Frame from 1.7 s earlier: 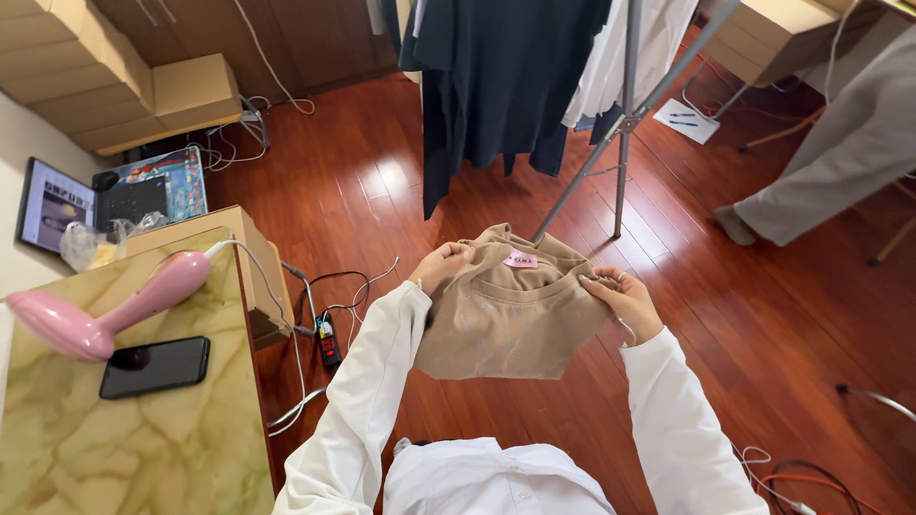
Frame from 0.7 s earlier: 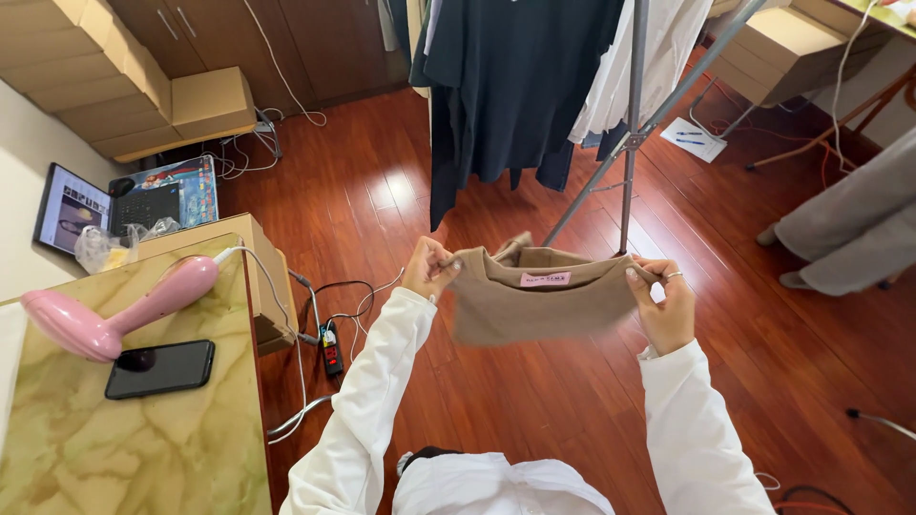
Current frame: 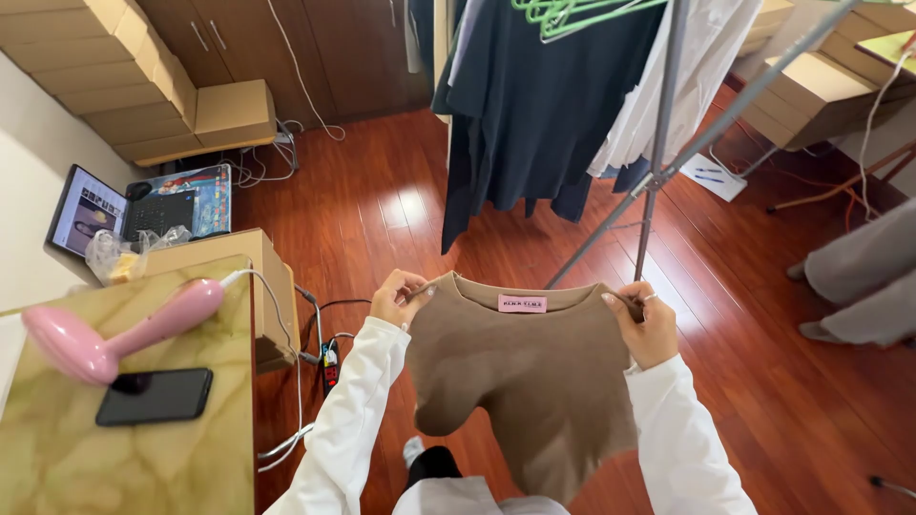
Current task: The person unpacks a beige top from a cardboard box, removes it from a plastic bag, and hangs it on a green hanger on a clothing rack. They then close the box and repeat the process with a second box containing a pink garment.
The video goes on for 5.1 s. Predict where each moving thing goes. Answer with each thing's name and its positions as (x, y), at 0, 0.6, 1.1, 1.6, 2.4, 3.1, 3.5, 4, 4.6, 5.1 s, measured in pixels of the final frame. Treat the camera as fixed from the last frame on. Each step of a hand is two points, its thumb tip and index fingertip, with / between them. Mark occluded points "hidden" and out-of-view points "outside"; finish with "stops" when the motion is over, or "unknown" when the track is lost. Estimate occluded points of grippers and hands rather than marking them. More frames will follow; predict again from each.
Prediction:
beige top: (522, 369) (468, 211) (476, 156) (449, 121) (421, 92) (431, 89) (428, 92) (424, 100) (464, 184) (494, 236)
green plastic hanger: (572, 7) (572, 7) (572, 7) (572, 7) (572, 7) outside outside outside (521, 165) (546, 204)
left hand: (434, 290)/(427, 284) (413, 154)/(409, 152) (429, 98)/(423, 97) (403, 68)/(399, 70) (378, 51)/(374, 53) (387, 37)/(383, 40) (385, 34)/(381, 37) (384, 54)/(380, 60) (429, 106)/(423, 115) (486, 168)/(481, 178)
right hand: (608, 298)/(619, 303) (557, 170)/(566, 173) (555, 108)/(556, 118) (522, 60)/(526, 45) outside outside/(521, 1) outside/(519, 7) (504, 11)/(501, 34) (521, 142)/(516, 161) (555, 211)/(563, 223)

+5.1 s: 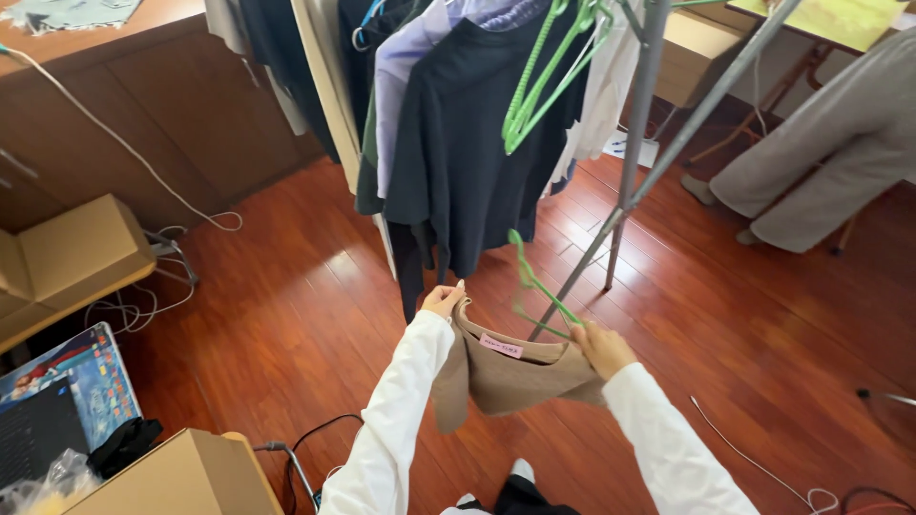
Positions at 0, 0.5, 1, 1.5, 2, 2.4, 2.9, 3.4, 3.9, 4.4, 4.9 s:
beige top: (508, 375) (599, 412) (598, 417) (551, 414) (623, 425) (637, 392) (626, 384) (627, 392) (639, 371) (624, 390) (639, 393)
green plastic hanger: (538, 293) (557, 278) (579, 289) (636, 287) (588, 331) (633, 314) (640, 280) (626, 285) (619, 265) (611, 272) (611, 275)
left hand: (464, 288)/(459, 295) (546, 289)/(542, 327) (578, 308)/(579, 334) (555, 300)/(557, 330) (579, 290)/(599, 323) (573, 334)/(564, 327) (583, 319)/(595, 318) (591, 353)/(572, 332) (626, 332)/(619, 326) (539, 273)/(541, 285) (541, 277)/(547, 291)
right hand: (573, 329)/(580, 329) (705, 324)/(675, 334) (658, 350)/(647, 327) (682, 303)/(670, 301) (638, 338)/(642, 344) (679, 316)/(672, 316) (691, 273)/(684, 287) (671, 278)/(671, 283) (675, 272)/(670, 273) (645, 341)/(636, 326) (652, 327)/(651, 326)

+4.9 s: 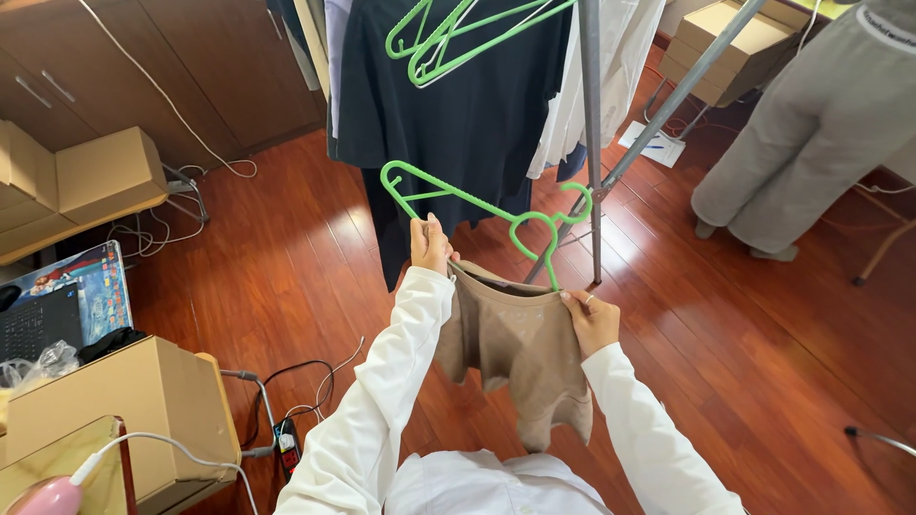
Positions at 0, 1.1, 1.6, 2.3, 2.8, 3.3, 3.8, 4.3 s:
beige top: (522, 351) (519, 346) (500, 334) (499, 324) (503, 335) (512, 337) (510, 338) (498, 330)
green plastic hanger: (508, 229) (523, 260) (521, 267) (533, 267) (505, 270) (513, 264) (538, 255) (523, 257)
left hand: (432, 219)/(438, 234) (447, 248)/(455, 257) (423, 240)/(438, 243) (441, 264)/(415, 271) (475, 272)/(461, 264) (480, 285)/(467, 276) (420, 288)/(410, 277) (464, 266)/(449, 264)
right hand: (562, 295)/(563, 295) (575, 266)/(569, 285) (571, 269)/(570, 288) (569, 250)/(579, 275) (515, 255)/(523, 269) (522, 242)/(522, 261) (546, 233)/(546, 253) (535, 254)/(534, 252)

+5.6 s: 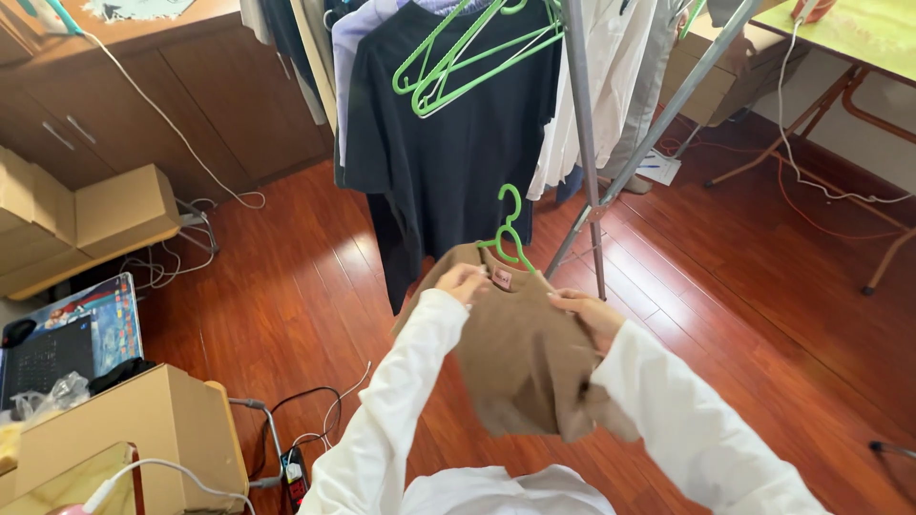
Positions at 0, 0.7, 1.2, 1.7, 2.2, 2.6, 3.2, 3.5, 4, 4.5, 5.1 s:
beige top: (518, 351) (454, 350) (382, 226) (382, 149) (445, 113) (444, 114) (424, 82) (424, 82) (424, 82) hidden hidden
green plastic hanger: (507, 245) (479, 232) (373, 144) (396, 48) outside outside outside outside hidden hidden hidden
left hand: (486, 275)/(485, 277) (466, 274)/(459, 268) (361, 193)/(357, 192) (375, 95)/(373, 94) (442, 11)/(439, 10) (443, 18)/(437, 10) (299, 58)/(310, 61) (215, 218)/(233, 216) outside unknown
right hand: (547, 298)/(545, 299) (499, 275)/(487, 268) (493, 176)/(487, 172) (492, 89)/(487, 84) (519, 33)/(513, 28) (523, 34)/(518, 31) (495, 36)/(489, 24) (434, 121)/(424, 113) (269, 342)/(258, 340) outside outside

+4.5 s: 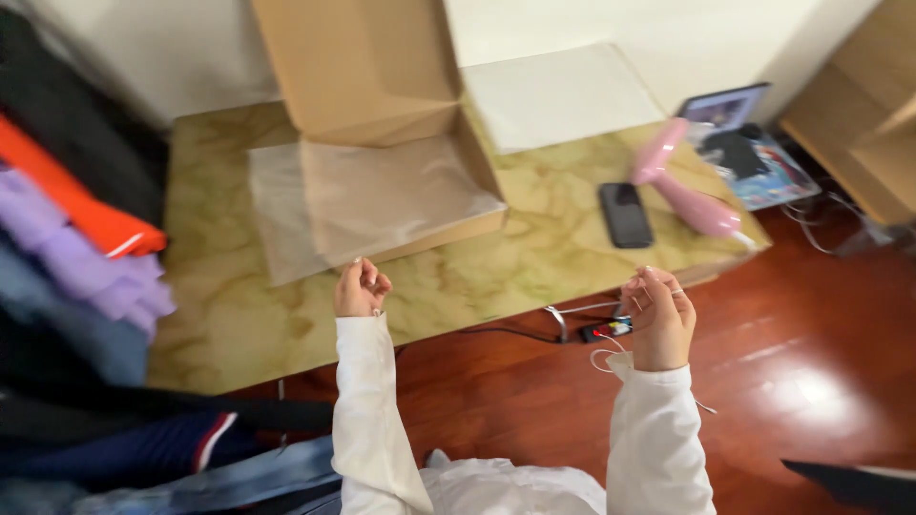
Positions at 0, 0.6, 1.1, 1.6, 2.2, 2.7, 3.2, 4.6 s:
clear plastic bag: (365, 200) (365, 200) (365, 200) (365, 200) (362, 194) (352, 194) (345, 207) (508, 163)
left hand: (360, 259)/(372, 271) (322, 245)/(332, 264) (382, 220)/(392, 234) (391, 211)/(402, 226) (422, 212)/(431, 227) (450, 186)/(454, 209) (386, 225)/(396, 247) (425, 180)/(421, 185)
right hand: (650, 275)/(645, 274) (538, 206)/(546, 231) (500, 208)/(509, 220) (497, 201)/(503, 221) (480, 199)/(485, 206) (448, 198)/(451, 209) (442, 176)/(446, 188) (602, 183)/(600, 169)

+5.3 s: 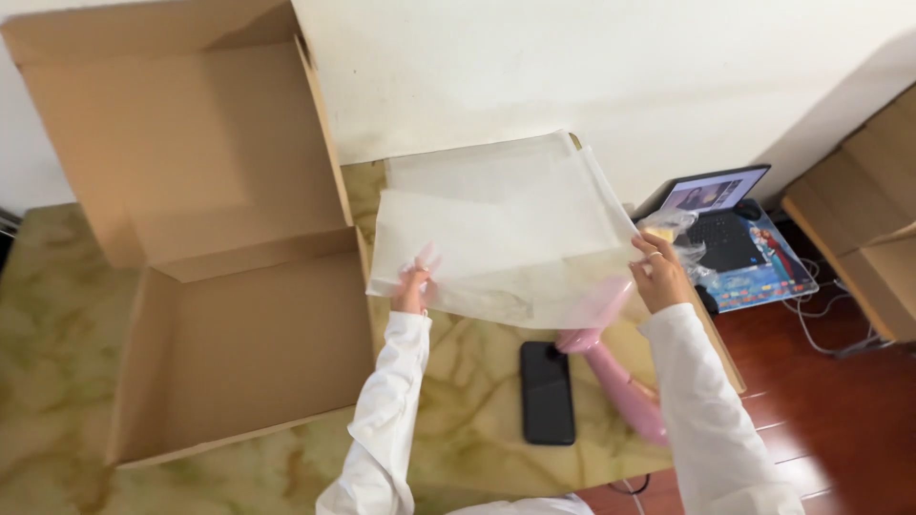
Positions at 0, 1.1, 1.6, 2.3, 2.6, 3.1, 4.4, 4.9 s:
clear plastic bag: (501, 243) (496, 206) stops
cardboard box with hinged lid: (229, 272) (229, 272) (229, 272) (254, 264) (269, 259) (270, 269) (208, 380) (260, 329)
left hand: (432, 263)/(424, 261) (428, 268)/(419, 278) (386, 264)/(379, 265) (132, 251)/(126, 247) (150, 231)/(144, 228) (154, 268)/(149, 255) (34, 472)/(6, 444) (127, 444)/(108, 410)
right hand: (630, 267)/(632, 243) (606, 236)/(610, 223) (578, 203)/(578, 193) (383, 249)/(383, 240) (352, 288)/(355, 275) (327, 309)/(340, 287) (372, 414)/(355, 382) (403, 399)/(389, 361)

